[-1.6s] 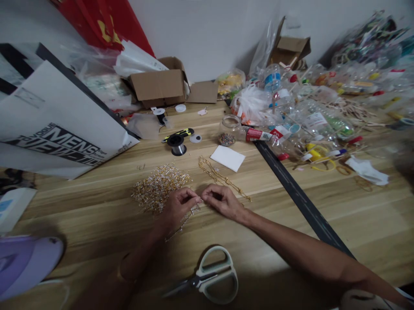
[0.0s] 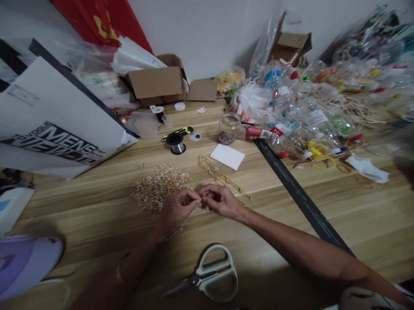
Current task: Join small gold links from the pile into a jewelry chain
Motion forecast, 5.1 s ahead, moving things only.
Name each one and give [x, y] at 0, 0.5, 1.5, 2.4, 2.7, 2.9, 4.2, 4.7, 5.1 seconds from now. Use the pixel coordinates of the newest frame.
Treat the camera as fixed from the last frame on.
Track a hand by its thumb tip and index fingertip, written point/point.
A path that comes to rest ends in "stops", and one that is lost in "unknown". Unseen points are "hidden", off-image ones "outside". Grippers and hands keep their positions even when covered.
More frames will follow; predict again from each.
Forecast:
gold and silver link chain: [190, 213] [197, 206] [192, 209] [188, 209] [188, 210] [188, 211] [184, 216] [184, 219] [182, 223]
left hand: [200, 200]/[199, 203] [200, 200]/[202, 204] [199, 197]/[197, 199] [197, 192]/[193, 194] [198, 193]/[194, 195] [198, 194]/[195, 195] [201, 199]/[199, 201] [202, 201]/[199, 199] [204, 205]/[201, 207]
right hand: [202, 200]/[198, 197] [201, 198]/[196, 197] [203, 195]/[203, 197] [206, 190]/[210, 192] [206, 193]/[211, 195] [206, 194]/[210, 196] [202, 193]/[206, 196] [203, 201]/[204, 203] [203, 205]/[201, 204]

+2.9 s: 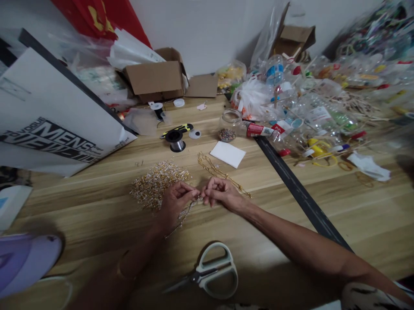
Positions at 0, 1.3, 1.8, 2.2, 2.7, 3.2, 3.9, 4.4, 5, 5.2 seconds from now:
gold and silver link chain: [188, 209] [184, 214] [184, 218] [182, 222] [181, 222] [182, 218] stops
left hand: [198, 192]/[195, 194] [201, 197]/[199, 199] [202, 199]/[199, 197] [204, 203]/[201, 205] [205, 207]/[202, 206] [204, 202]/[201, 203] [202, 199]/[198, 202] [201, 200]/[197, 200] stops
right hand: [206, 192]/[210, 194] [202, 191]/[207, 194] [203, 199]/[204, 201] [203, 203]/[201, 203] [202, 203]/[201, 203] [204, 199]/[200, 199] stops

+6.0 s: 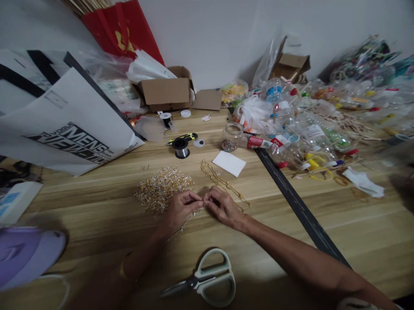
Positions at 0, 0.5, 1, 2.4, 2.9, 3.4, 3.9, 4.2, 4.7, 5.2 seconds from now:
gold and silver link chain: [188, 219] [190, 217] [197, 210] hidden hidden [197, 209] [192, 215] [191, 216] [188, 216] [187, 218]
right hand: [206, 202]/[205, 205] [204, 202]/[205, 206] [203, 202]/[205, 205] [204, 203]/[205, 205] [203, 202]/[205, 205] [204, 201]/[205, 203] [204, 199]/[206, 203] [207, 196]/[205, 192] [207, 201]/[205, 201] [203, 208]/[200, 202]

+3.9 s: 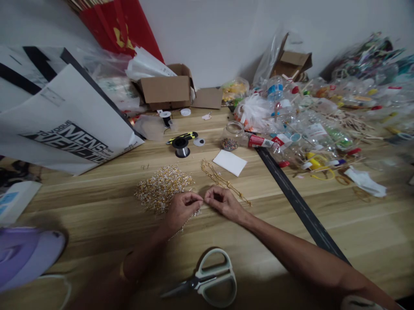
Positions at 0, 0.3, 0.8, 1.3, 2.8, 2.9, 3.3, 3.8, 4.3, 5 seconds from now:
gold and silver link chain: [193, 214] [192, 215] [189, 216] stops
left hand: [203, 203]/[203, 202] [202, 202]/[202, 202] [201, 201]/[200, 200] [202, 201]/[200, 199] [200, 210]/[201, 203] [200, 209]/[200, 204] [198, 203]/[197, 199] [198, 197]/[197, 194] stops
right hand: [205, 199]/[207, 202] [208, 196]/[206, 191] [207, 201]/[206, 201] [204, 208]/[201, 202] [204, 205]/[202, 206] [204, 205]/[202, 206] [206, 198]/[206, 201] [199, 212]/[195, 201] stops

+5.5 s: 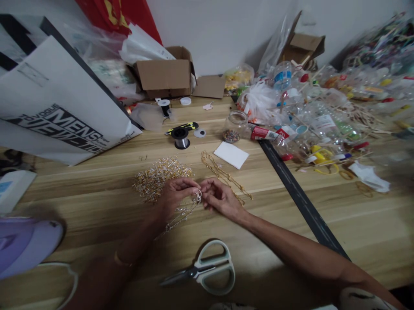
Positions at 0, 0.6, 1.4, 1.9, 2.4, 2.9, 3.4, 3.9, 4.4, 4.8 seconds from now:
right hand: [201, 195]/[201, 189] [201, 194]/[202, 195] [201, 194]/[201, 194] [200, 195]/[201, 192] [201, 193]/[200, 190] [202, 193]/[201, 191] [202, 191]/[203, 192] [204, 187]/[206, 194] [204, 189]/[206, 193] [203, 191]/[204, 194]

